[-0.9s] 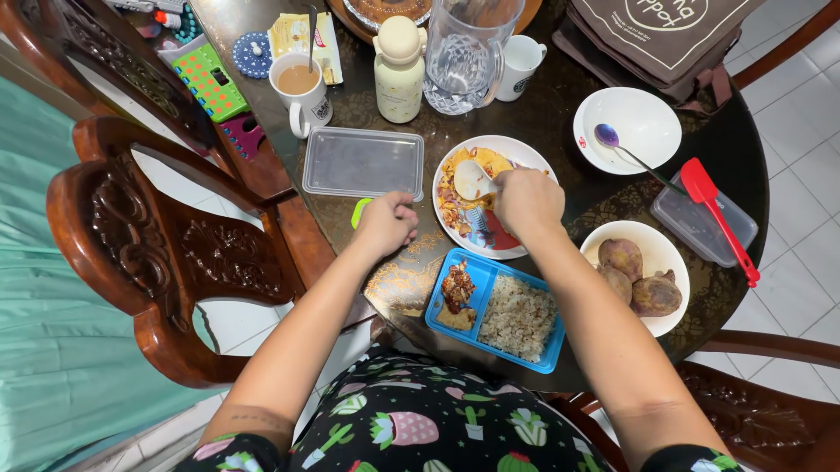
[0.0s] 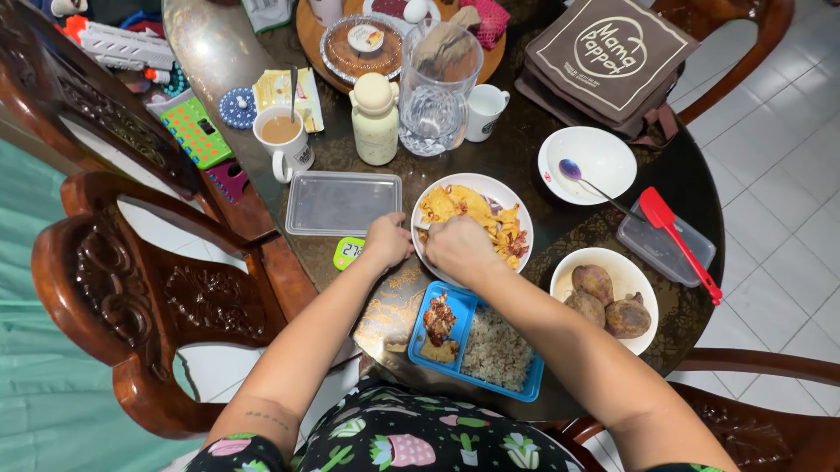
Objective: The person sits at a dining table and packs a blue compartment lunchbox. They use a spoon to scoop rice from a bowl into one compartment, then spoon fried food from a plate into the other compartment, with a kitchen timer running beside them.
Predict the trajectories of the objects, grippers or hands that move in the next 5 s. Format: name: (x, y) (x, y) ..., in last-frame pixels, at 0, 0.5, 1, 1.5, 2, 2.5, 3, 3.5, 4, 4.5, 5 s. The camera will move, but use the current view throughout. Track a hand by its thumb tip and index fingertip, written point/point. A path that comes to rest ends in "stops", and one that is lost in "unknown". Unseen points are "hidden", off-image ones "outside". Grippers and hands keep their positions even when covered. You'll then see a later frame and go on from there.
white plastic serving spoon: (460, 227) (463, 233) (492, 230) (496, 220) (477, 231) (441, 251) (498, 250) (487, 262) (467, 255) (488, 295) (468, 321)
small portion of fried egg bits: (439, 260) (439, 260) (439, 260) (439, 260) (439, 260) (439, 260) (439, 260) (452, 263) (452, 271) (439, 343) (439, 343)
left hand: (405, 236)/(405, 214) (388, 209)/(391, 185) (415, 224)/(422, 193) (417, 206)/(435, 180) (394, 223)/(403, 206) (383, 263)/(388, 246) (391, 279)/(390, 259) (417, 232)/(411, 237) (414, 240)/(413, 230) (415, 264)/(413, 254) (419, 256)/(416, 246)
right hand: (443, 247)/(450, 245) (498, 242)/(487, 239) (523, 237)/(518, 236) (536, 238)/(531, 234) (503, 248)/(510, 249) (471, 259)/(468, 259) (524, 253)/(529, 248) (510, 261)/(513, 260) (503, 266)/(504, 259) (531, 316)/(527, 306) (511, 338)/(511, 328)

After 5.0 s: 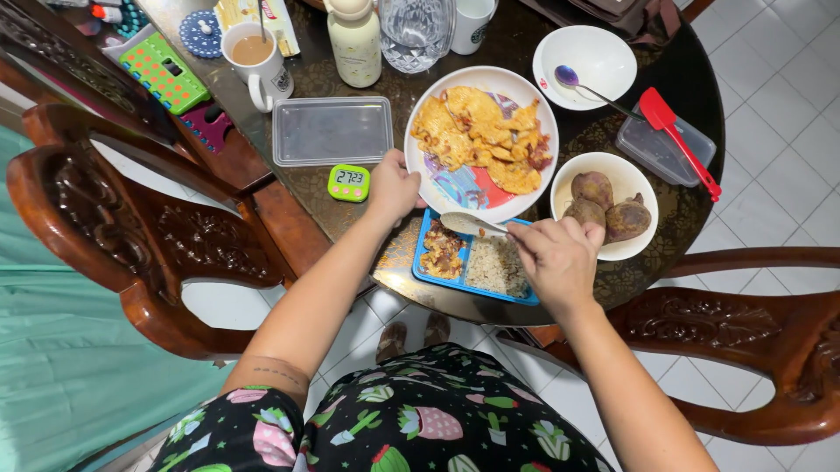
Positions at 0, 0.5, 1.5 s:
white plastic serving spoon: (470, 224) (454, 237) (458, 173)
white patterned plate of omelette: (482, 144) (461, 129) (467, 138)
left hand: (418, 175)/(414, 165) (408, 163)/(405, 152) (427, 195)/(411, 173)
right hand: (514, 239)/(515, 230) (489, 262)/(482, 249) (541, 252)/(574, 272)

